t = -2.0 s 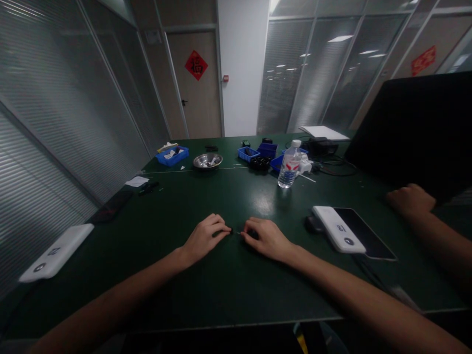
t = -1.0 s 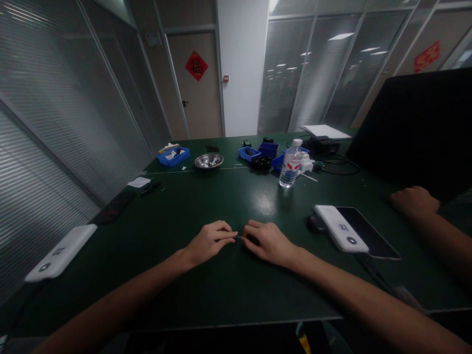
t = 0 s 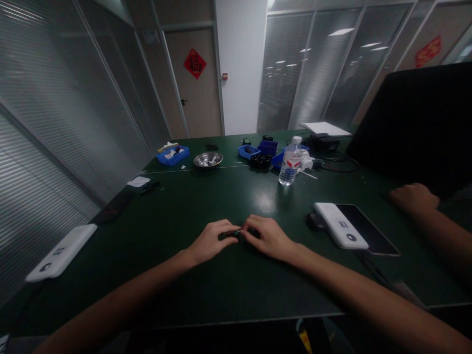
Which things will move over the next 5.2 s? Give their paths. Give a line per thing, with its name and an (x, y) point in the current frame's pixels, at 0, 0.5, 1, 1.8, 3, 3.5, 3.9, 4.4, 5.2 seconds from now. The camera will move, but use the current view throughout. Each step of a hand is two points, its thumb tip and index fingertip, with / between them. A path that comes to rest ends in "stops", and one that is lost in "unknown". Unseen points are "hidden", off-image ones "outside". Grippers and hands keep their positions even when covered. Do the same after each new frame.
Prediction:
small black plastic part: (232, 235) (230, 235) (230, 234) (146, 207) hidden hidden hidden hidden hidden
left hand: (237, 241)/(244, 232) (237, 239)/(243, 231) (237, 239)/(242, 231) (153, 208)/(153, 204) (139, 206)/(142, 203) stops

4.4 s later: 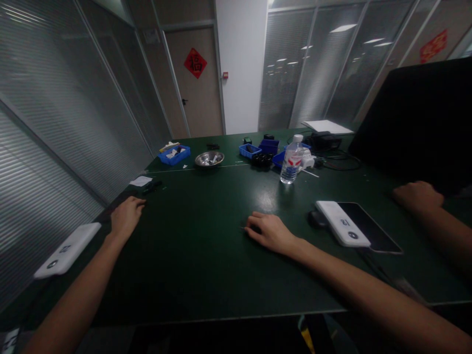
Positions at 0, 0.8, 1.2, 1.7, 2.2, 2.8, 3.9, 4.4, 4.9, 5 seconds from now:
small black plastic part: hidden hidden (144, 203) (201, 213) (231, 231) (229, 233) (227, 231) (226, 234) (224, 229) (224, 230)
right hand: (248, 231)/(249, 231) (249, 232)/(249, 231) (248, 233)/(248, 230) (247, 232)/(245, 228) (247, 232)/(244, 231) (245, 234)/(242, 232) (243, 234)/(240, 232) (242, 240)/(240, 229) (245, 236)/(244, 230) (244, 236)/(243, 230)

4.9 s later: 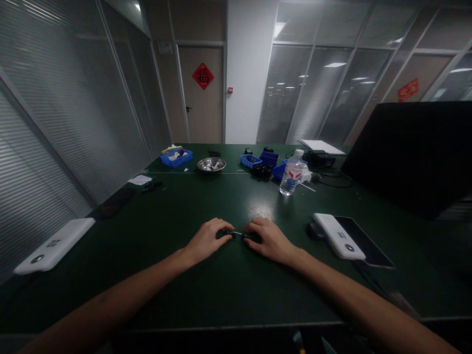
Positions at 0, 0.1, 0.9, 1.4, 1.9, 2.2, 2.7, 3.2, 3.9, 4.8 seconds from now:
small black plastic part: (227, 233) (227, 233) (232, 231) (234, 233) (235, 239) (233, 238) (232, 237) (235, 236) (231, 236) (187, 216)
left hand: (231, 237)/(236, 232) (232, 236)/(236, 232) (231, 232)/(239, 228) (233, 233)/(240, 227) (236, 241)/(245, 236) (236, 243)/(246, 233) (236, 243)/(246, 231) (233, 231)/(240, 230) (234, 235)/(237, 230) (187, 221)/(191, 214)

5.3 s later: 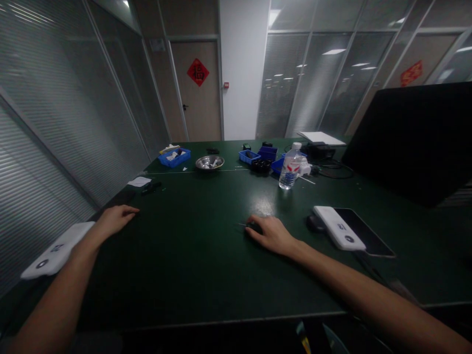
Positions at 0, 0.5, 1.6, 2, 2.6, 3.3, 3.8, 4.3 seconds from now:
small screwdriver with dark handle: (249, 225) (257, 217) (346, 228) (373, 232) (374, 227) (392, 221) hidden hidden
black smartphone: (362, 232) (362, 232) (362, 232) (358, 225) (358, 225) (370, 211) (362, 220) (362, 234)
right hand: (249, 231)/(249, 227) (257, 219)/(256, 219) unknown

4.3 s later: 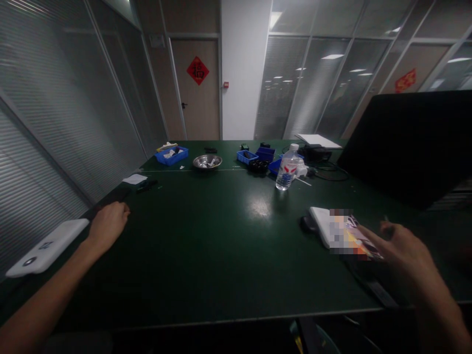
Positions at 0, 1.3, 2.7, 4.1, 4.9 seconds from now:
small black plastic part: hidden (221, 232) (230, 240) (225, 239) (190, 217)
left hand: (129, 212)/(128, 215) (227, 237)/(228, 232) (227, 243)/(235, 238) (230, 245)/(237, 235) (191, 219)/(193, 215)

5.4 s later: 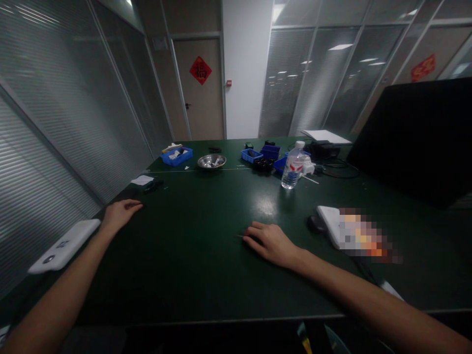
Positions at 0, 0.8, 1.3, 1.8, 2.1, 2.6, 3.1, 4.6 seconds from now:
small black plastic part: hidden hidden hidden hidden (142, 202) (210, 214) (232, 238) (237, 242)

